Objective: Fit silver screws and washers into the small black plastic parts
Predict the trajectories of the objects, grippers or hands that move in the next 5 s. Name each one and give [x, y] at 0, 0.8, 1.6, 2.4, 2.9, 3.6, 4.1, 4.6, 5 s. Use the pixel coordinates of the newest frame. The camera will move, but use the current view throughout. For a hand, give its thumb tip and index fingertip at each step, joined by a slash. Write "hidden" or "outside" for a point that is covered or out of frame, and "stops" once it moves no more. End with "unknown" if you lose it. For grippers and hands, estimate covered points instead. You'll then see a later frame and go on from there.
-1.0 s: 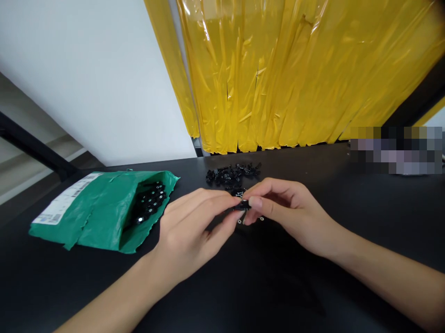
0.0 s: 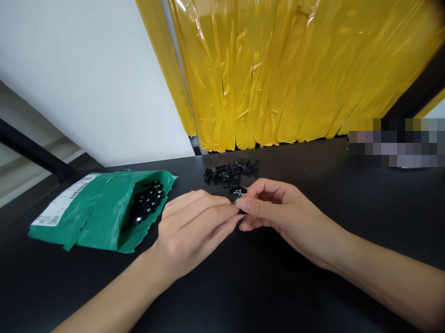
black plastic part with stem: [241, 212] [249, 196] [248, 208] [249, 214] [248, 207] hidden hidden hidden hidden
left hand: [237, 215]/[243, 217] [226, 191]/[233, 194] [245, 206]/[250, 214] [247, 206]/[251, 216] [251, 207]/[252, 209] [159, 184]/[149, 183] [196, 189]/[201, 185] [229, 192]/[229, 175] [228, 184]/[228, 181]
right hand: [240, 203]/[244, 207] [250, 192]/[245, 186] [253, 210]/[245, 201] [252, 217]/[246, 205] [250, 206]/[245, 198] [284, 160]/[264, 168] [259, 189]/[249, 185] [247, 188]/[248, 194] [247, 180]/[246, 186]

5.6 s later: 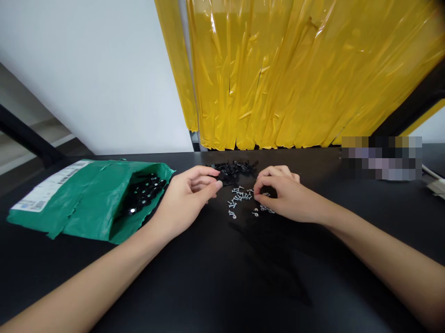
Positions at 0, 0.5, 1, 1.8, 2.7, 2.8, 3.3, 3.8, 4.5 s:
small black plastic part: hidden [227, 179] [223, 181] hidden [235, 190] [236, 195] [237, 194] [227, 191] [234, 200]
left hand: [226, 184]/[219, 179] [230, 184]/[236, 177] [227, 185]/[229, 169] [232, 199]/[231, 180] [229, 203]/[237, 185] [229, 203]/[239, 186] [243, 201]/[236, 186] [237, 200]/[232, 188] [237, 205]/[235, 201]
right hand: [257, 196]/[255, 199] [256, 185]/[255, 191] [252, 198]/[247, 201] [248, 211]/[249, 211] [239, 197]/[235, 202] [238, 194]/[236, 204] [242, 193]/[239, 197] [246, 186]/[244, 173] [240, 202]/[238, 202]

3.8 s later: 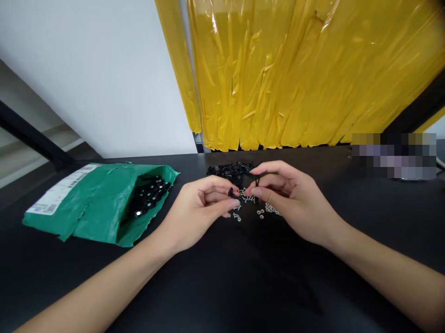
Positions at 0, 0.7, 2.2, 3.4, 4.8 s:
small black plastic part: [232, 193] [239, 202] [236, 198] [236, 200] [222, 181]
left hand: [243, 203]/[237, 191] [242, 208]/[240, 204] [242, 201]/[238, 196] [248, 207]/[237, 195] [229, 179]/[230, 183]
right hand: [251, 189]/[248, 175] [245, 205]/[243, 204] [247, 201]/[248, 214] [247, 204]/[245, 218] [252, 200]/[251, 205]

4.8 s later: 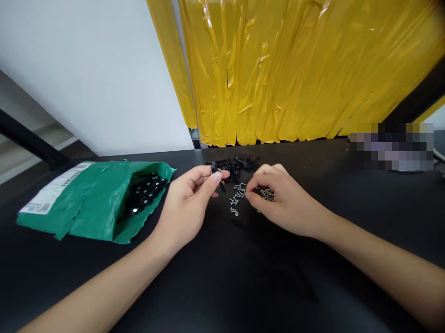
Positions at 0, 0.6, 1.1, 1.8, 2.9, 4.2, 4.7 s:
small black plastic part: [218, 176] hidden hidden [232, 193] [233, 200] [236, 194] [234, 193]
small silver washer: [236, 214] [236, 211] [236, 194] [236, 194] hidden hidden hidden
left hand: [225, 173]/[226, 178] [235, 188]/[228, 196] [236, 191]/[230, 204] [238, 202]/[229, 207] [242, 208]/[235, 214] [231, 202]/[231, 199] [232, 210]/[235, 203]
right hand: [249, 194]/[248, 199] [240, 210]/[239, 215] [244, 199]/[239, 205] [240, 193]/[237, 197] [235, 198]/[229, 199] [238, 183]/[247, 210] [233, 201]/[252, 215]

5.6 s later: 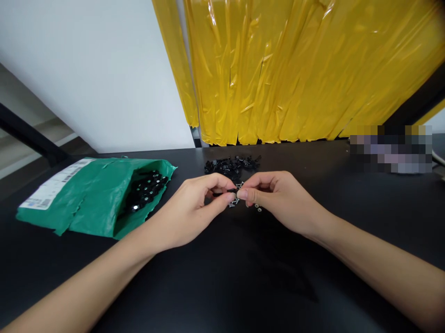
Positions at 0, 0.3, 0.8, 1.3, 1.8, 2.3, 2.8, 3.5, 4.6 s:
small black plastic part: [232, 191] [228, 183] [224, 181] [226, 184] [226, 187] [232, 193] [232, 197] hidden [236, 201]
left hand: [237, 197]/[237, 199] [231, 186]/[230, 188] [228, 181]/[228, 189] [228, 186]/[228, 191] [229, 190]/[227, 192] [235, 196]/[234, 201] [237, 202]/[236, 205] [238, 203]/[241, 207] [242, 206]/[240, 211]
right hand: [234, 196]/[240, 200] [237, 181]/[242, 198] [233, 205]/[226, 208] [235, 209]/[235, 210] [236, 193]/[234, 193] [239, 194]/[236, 197] [242, 197]/[240, 202] [243, 204]/[234, 202] [243, 205]/[239, 204]

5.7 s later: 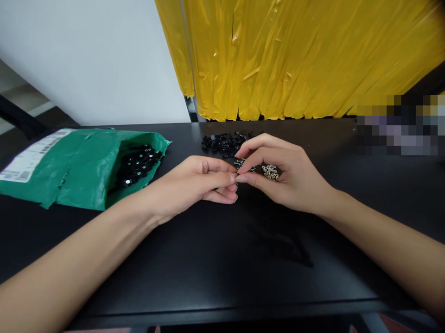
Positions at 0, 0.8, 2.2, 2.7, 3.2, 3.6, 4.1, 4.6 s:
small black plastic part: [236, 176] [236, 170] [238, 169] [238, 170] [229, 149] [237, 158] [251, 176] [253, 158]
left hand: [239, 178]/[240, 185] [237, 169]/[239, 175] [240, 171]/[240, 179] [240, 172]/[238, 178] [231, 151]/[230, 163] [240, 162]/[242, 163] [259, 181]/[258, 184] [236, 148]/[234, 156]
right hand: [241, 177]/[241, 178] [246, 173]/[232, 163] unknown

